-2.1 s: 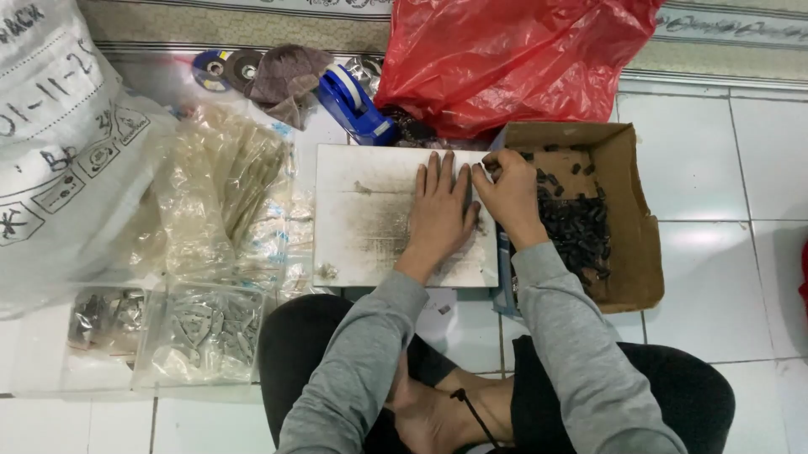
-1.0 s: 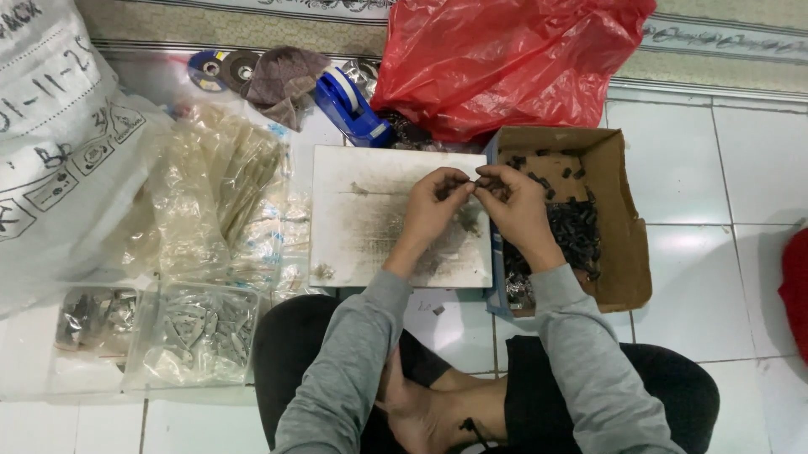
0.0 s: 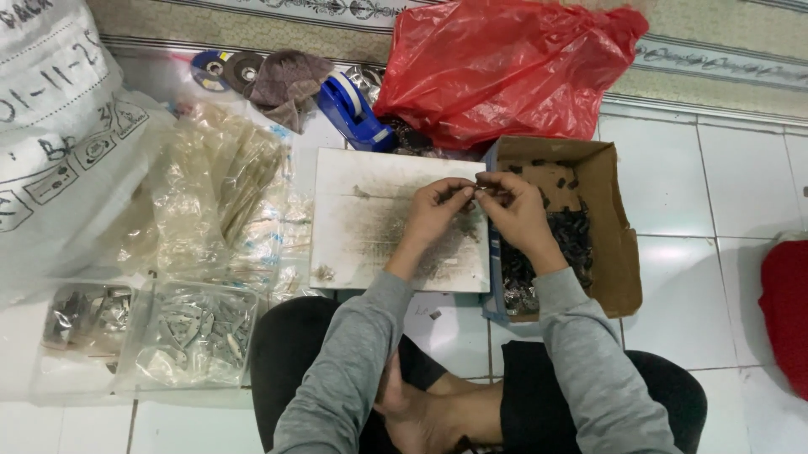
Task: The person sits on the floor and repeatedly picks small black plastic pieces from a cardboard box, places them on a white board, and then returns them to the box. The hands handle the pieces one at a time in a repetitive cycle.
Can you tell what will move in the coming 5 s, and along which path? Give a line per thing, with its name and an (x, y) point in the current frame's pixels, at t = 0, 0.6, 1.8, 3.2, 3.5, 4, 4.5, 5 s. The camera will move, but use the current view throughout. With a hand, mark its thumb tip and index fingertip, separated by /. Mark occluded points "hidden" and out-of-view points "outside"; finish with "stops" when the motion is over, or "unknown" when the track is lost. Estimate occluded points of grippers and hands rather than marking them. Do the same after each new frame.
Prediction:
small black plastic piece: hidden hidden hidden hidden hidden (520, 278) (470, 261) (477, 266)
left hand: (472, 189)/(473, 182) (463, 206)/(463, 178) (524, 269)/(529, 247) (551, 268)/(552, 258) (554, 274)/(551, 267) (524, 287)/(520, 272) (474, 268)/(470, 254) (474, 267)/(476, 256)
right hand: (478, 194)/(478, 176) (474, 179)/(468, 175) (571, 302)/(569, 288) (552, 265)/(549, 260) (551, 260)/(548, 254) (566, 269)/(563, 252) (487, 261)/(491, 243) (485, 268)/(487, 257)

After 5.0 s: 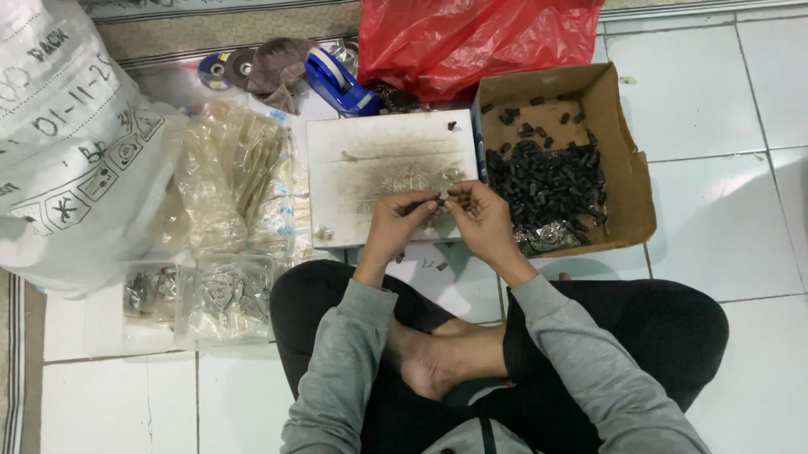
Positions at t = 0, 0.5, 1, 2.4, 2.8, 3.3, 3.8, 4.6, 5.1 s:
small black plastic piece: (441, 201) (441, 204) (441, 201) (444, 199) (445, 203) (446, 171) (434, 121) stops
left hand: (437, 202)/(438, 191) (439, 206)/(441, 196) (437, 202)/(438, 194) (437, 201)/(441, 192) (440, 202)/(444, 195) (432, 179)/(431, 163) (428, 155)/(417, 124) (428, 155)/(417, 126) (501, 208)/(506, 194)
right hand: (449, 201)/(449, 190) (448, 207)/(445, 197) (445, 203)/(441, 205) (451, 199)/(447, 202) (450, 202)/(444, 207) (450, 172)/(449, 164) (437, 125)/(436, 117) (449, 119)/(446, 108) (571, 235)/(575, 224)

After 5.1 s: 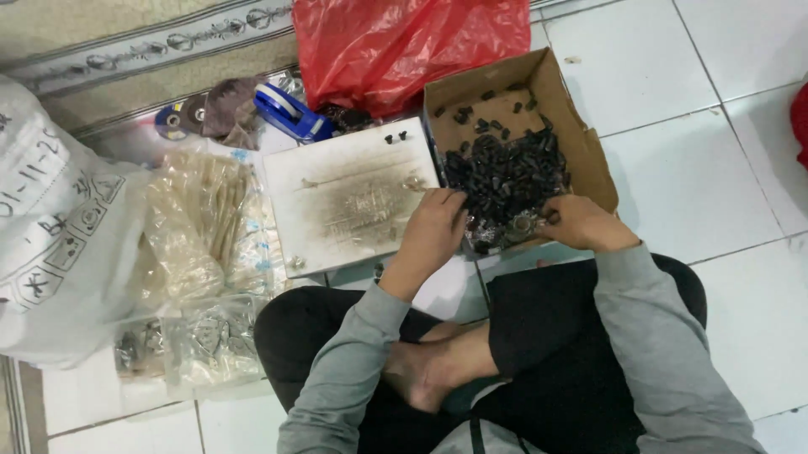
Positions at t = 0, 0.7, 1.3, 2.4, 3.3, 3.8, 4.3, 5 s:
small black plastic piece: hidden hidden hidden hidden hidden hidden (431, 195) (415, 181)
left hand: (464, 212)/(466, 197) (501, 193)/(504, 190) (511, 193)/(514, 186) (520, 191)/(518, 187) (519, 187)/(517, 185) (519, 197)/(520, 191) (430, 199)/(432, 189) (405, 183)/(408, 175)
right hand: (540, 225)/(544, 213) (525, 191)/(522, 181) (518, 185)/(517, 180) (527, 189)/(521, 197) (532, 188)/(530, 172) (533, 181)/(536, 170) (491, 182)/(485, 168) (416, 176)/(413, 161)

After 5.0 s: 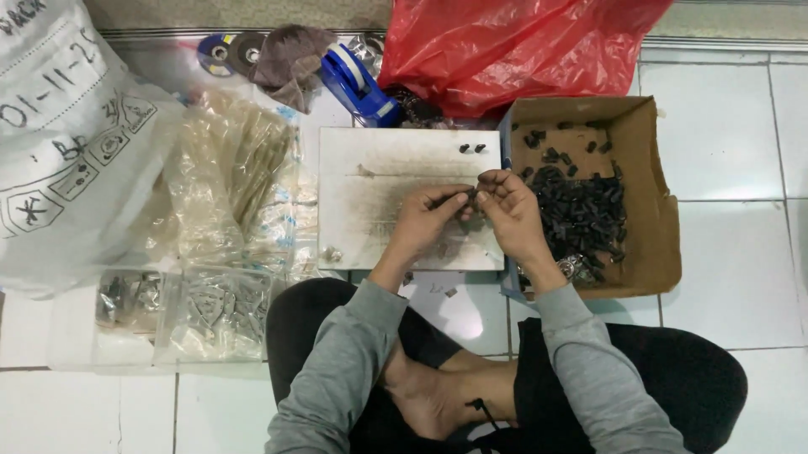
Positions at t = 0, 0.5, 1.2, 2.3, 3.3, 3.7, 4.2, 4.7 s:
small black plastic piece: (472, 193) (470, 195) (458, 139) (457, 148) stops
left hand: (470, 197)/(473, 188) (468, 199)/(474, 190) (438, 176)/(430, 149) (453, 189)/(436, 150) (563, 250)/(564, 240) (573, 219)/(578, 211) (578, 220)/(580, 210) (584, 220)/(581, 212)
right hand: (481, 192)/(482, 174) (478, 198)/(476, 182) (459, 146)/(451, 118) (457, 153)/(447, 121) (592, 248)/(582, 232) (614, 239)/(607, 219) (607, 228)/(595, 215) (595, 220)/(592, 210)

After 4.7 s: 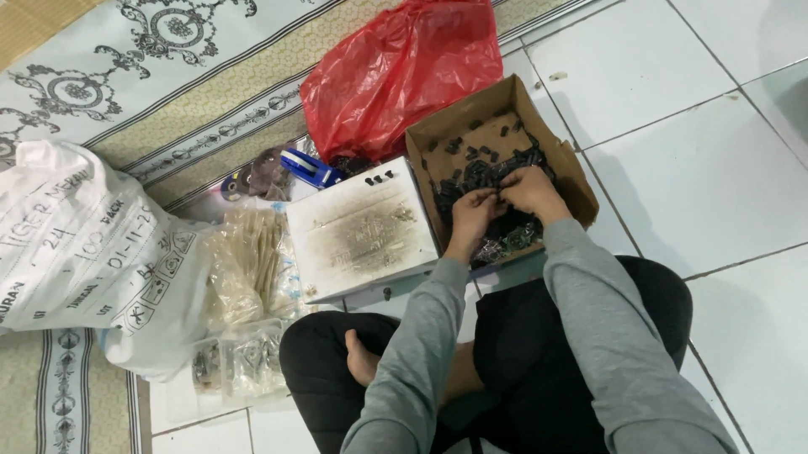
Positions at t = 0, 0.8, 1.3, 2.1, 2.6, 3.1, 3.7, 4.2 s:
small black plastic piece: hidden hidden hidden (378, 233) (379, 230) (381, 232) (368, 222) (353, 185)
left hand: (497, 196)/(496, 190) (501, 213)/(500, 207) (484, 202)/(488, 193) (370, 233)/(378, 230) (370, 232)/(374, 228) (371, 234)/(373, 228) (356, 223)/(361, 219) (352, 216)/(333, 193)
right hand: (504, 192)/(505, 184) (512, 207)/(512, 192) (512, 197)/(518, 182) (383, 226)/(378, 211) (383, 227)/(376, 214) (383, 232)/(375, 219) (369, 224)/(368, 217) (353, 189)/(349, 184)

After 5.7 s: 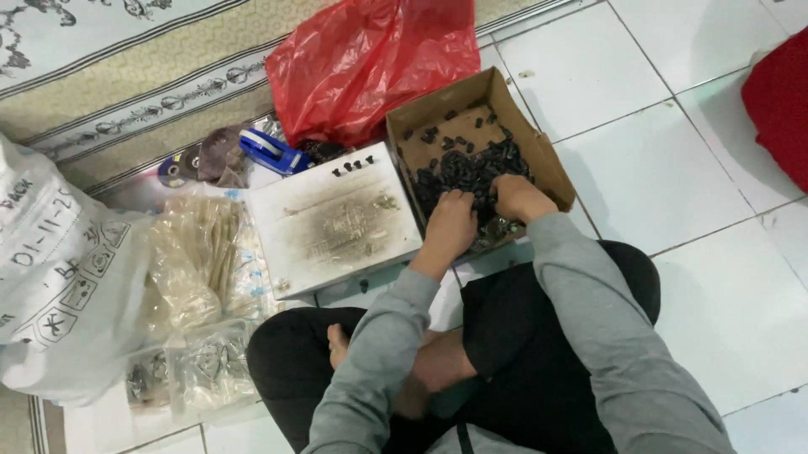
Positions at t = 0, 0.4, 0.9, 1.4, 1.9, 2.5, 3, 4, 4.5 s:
small black plastic piece: hidden hidden hidden hidden hidden (448, 185) (364, 219) (370, 215) (351, 199)
left hand: (472, 212)/(471, 198) (479, 197)/(478, 201) (477, 189)/(479, 183) (477, 190)/(482, 185) (474, 195)/(475, 188) (449, 190)/(451, 184) (362, 222)/(366, 217) (365, 218)/(369, 212) (340, 208)/(336, 194)
right hand: (496, 203)/(494, 192) (497, 189)/(492, 183) (494, 188)/(491, 182) (484, 189)/(485, 185) (484, 185)/(480, 179) (474, 169)/(472, 163) (381, 214)/(377, 205) (377, 217)/(373, 214) (357, 201)/(356, 194)

